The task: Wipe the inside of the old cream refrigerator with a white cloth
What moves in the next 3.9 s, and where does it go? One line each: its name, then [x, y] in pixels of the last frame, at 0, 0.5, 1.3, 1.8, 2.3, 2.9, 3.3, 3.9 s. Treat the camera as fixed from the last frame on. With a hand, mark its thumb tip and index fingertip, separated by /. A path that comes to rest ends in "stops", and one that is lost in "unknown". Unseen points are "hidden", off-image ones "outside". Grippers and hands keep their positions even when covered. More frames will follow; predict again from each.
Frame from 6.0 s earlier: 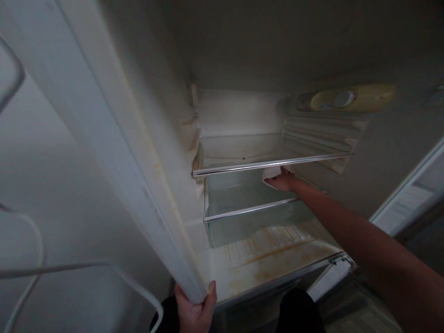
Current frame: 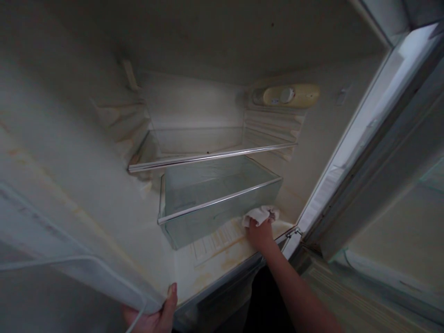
white cloth: [260, 216] [231, 227] [226, 229] [227, 226] [225, 229] [223, 235] [221, 233] [193, 272]
right hand: [247, 224]/[250, 215] [213, 238]/[225, 234] [217, 248]/[219, 226] [216, 245]/[222, 222] [221, 244]/[221, 227] [220, 247]/[222, 232] [218, 251]/[214, 237] [182, 285]/[185, 284]

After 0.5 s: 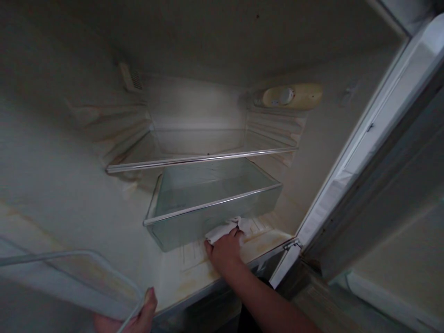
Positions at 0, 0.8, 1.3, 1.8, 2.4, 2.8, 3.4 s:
white cloth: [225, 231] [218, 234] [219, 230] [217, 234] [214, 240] [212, 238] [178, 277]
right hand: [205, 242]/[219, 239] [206, 254]/[211, 230] [206, 250]/[215, 226] [211, 250]/[213, 232] [209, 253]/[214, 236] [207, 256]/[205, 241] [164, 290]/[170, 289]

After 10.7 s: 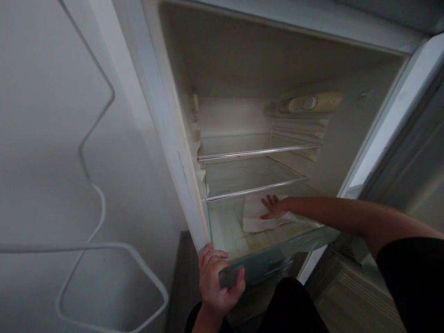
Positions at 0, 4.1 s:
white cloth: [264, 212] [272, 242]
right hand: [261, 217]/[261, 201] [261, 235]/[274, 247]

